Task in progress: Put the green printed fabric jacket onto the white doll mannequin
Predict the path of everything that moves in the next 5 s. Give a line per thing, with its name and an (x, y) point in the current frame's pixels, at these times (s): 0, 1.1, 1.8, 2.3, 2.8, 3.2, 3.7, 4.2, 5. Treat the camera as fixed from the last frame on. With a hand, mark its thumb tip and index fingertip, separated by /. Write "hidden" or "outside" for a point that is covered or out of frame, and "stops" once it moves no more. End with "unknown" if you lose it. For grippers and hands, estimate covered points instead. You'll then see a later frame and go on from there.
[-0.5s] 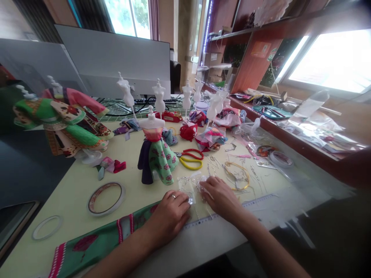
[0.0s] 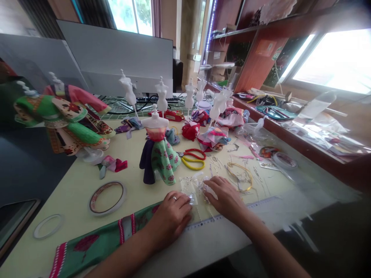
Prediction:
thin sparkly chain: hidden hidden (217, 175) (216, 172) (216, 173) (217, 175) (216, 171) (186, 195) (168, 187)
clear plastic bag of beads: (205, 188) (199, 195) stops
left hand: (189, 213)/(194, 211) (187, 214)/(187, 218) (187, 215)/(189, 216) (186, 214)/(188, 214) (186, 214)/(188, 214) (186, 213)/(189, 214) (184, 209)/(191, 206) (181, 203)/(183, 190) (158, 193)/(164, 191)
right hand: (207, 191)/(203, 185) (197, 177)/(192, 178) (221, 169)/(218, 171) (217, 167)/(215, 168) (217, 167)/(216, 169) (219, 167)/(219, 170) (221, 167)/(222, 170) (193, 184)/(198, 190) (177, 183)/(182, 189)

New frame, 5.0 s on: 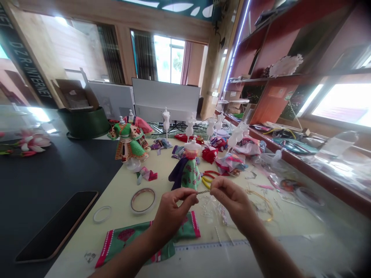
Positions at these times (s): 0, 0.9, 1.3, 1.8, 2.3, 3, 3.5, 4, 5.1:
thin sparkly chain: (203, 192) (195, 145) (194, 142) stops
left hand: (197, 194)/(200, 195) (188, 143)/(190, 144) (187, 142)/(189, 143) (186, 142)/(189, 143) (186, 141)/(189, 143) (186, 141)/(188, 143) (187, 141)/(190, 142) (188, 140)/(191, 142) (191, 142)/(192, 142)
right hand: (212, 188)/(214, 194) (204, 145)/(202, 148) (203, 142)/(202, 144) (201, 142)/(200, 144) (201, 141)/(199, 144) (200, 141)/(199, 144) (201, 141)/(199, 144) (200, 141)/(198, 144) (198, 141)/(197, 143)

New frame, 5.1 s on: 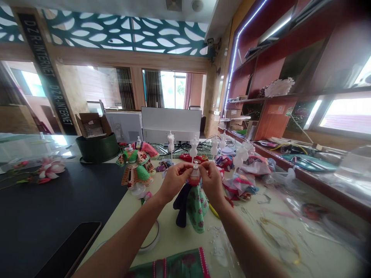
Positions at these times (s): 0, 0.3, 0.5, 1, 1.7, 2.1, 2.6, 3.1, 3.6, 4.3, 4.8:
green printed doll jacket with pink trim: (164, 267) (164, 267) (164, 267) (164, 267) (164, 267) (164, 267) (164, 267) (164, 267) (164, 267) (164, 267) outside
left hand: (194, 169)/(195, 167) (194, 169)/(196, 167) (194, 169)/(196, 167) (194, 169)/(196, 168) (194, 169)/(196, 168) (193, 170)/(196, 166) (193, 172)/(197, 168) (193, 172)/(197, 168) (194, 172)/(195, 164) (193, 173)/(194, 164) (145, 275)/(148, 275)
right hand: (201, 166)/(200, 168) (198, 164)/(199, 166) (198, 164)/(200, 165) (202, 165)/(198, 170) (205, 168)/(201, 168) (203, 172)/(199, 170) (202, 173)/(197, 170) (203, 173)/(197, 170) (202, 174)/(198, 171) (206, 175)/(205, 166) (189, 256)/(185, 256)

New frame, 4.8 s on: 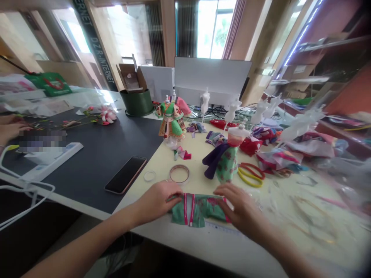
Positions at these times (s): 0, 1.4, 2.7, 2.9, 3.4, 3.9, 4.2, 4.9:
green printed doll jacket with pink trim: (190, 208) (189, 207) (204, 227) (202, 229) (206, 238) (214, 242) (219, 244) (230, 213)
left hand: (182, 197)/(184, 198) (175, 194)/(178, 197) (186, 232)/(189, 238) (186, 231)/(189, 237) (187, 239)/(189, 252) (187, 245)/(191, 241) (196, 247)/(199, 247) (209, 191)/(211, 193)
right hand: (220, 198)/(215, 197) (214, 199)/(213, 205) (222, 212)/(219, 217) (209, 208)/(205, 209) (214, 215)/(213, 220) (225, 216)/(224, 222) (227, 218)/(226, 223) (252, 199)/(250, 201)

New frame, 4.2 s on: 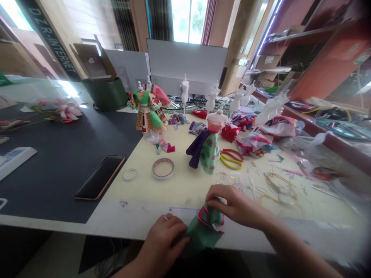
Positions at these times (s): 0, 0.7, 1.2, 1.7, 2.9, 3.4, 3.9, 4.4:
green printed doll jacket with pink trim: (204, 228) (206, 191) (231, 119) (236, 79) (225, 98) (223, 99) (225, 96) (227, 94)
left hand: (184, 235)/(187, 235) (189, 179)/(192, 181) (216, 97)/(208, 107) (223, 55)/(216, 66) (217, 76)/(208, 91) (213, 84)/(209, 92) (213, 82)/(208, 92) (213, 76)/(208, 88)
right hand: (210, 202)/(210, 208) (230, 180)/(229, 183) (259, 104)/(256, 111) (266, 62)/(258, 69) (249, 87)/(239, 92) (247, 86)/(243, 94) (248, 79)/(246, 91) (247, 78)/(245, 90)

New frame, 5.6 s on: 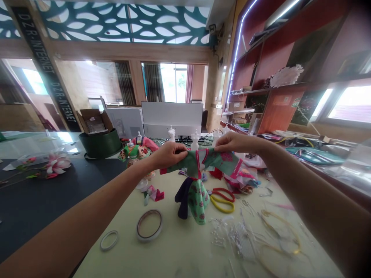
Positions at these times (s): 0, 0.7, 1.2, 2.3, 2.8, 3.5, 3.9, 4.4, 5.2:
green printed doll jacket with pink trim: (200, 161) (199, 160) (200, 160) (198, 173) (199, 172) (198, 177) stops
left hand: (187, 154)/(189, 158) (189, 155)/(190, 158) (190, 156)/(192, 158) (191, 168)/(195, 164) (203, 168)/(206, 153) (205, 165)/(207, 155) stops
right hand: (213, 151)/(220, 156) (214, 147)/(214, 152) (216, 147)/(215, 149) (208, 162)/(208, 165) (209, 159)/(207, 160) (217, 168)/(215, 162) (207, 181)/(206, 179) (211, 177)/(208, 181) (217, 177)/(217, 180)

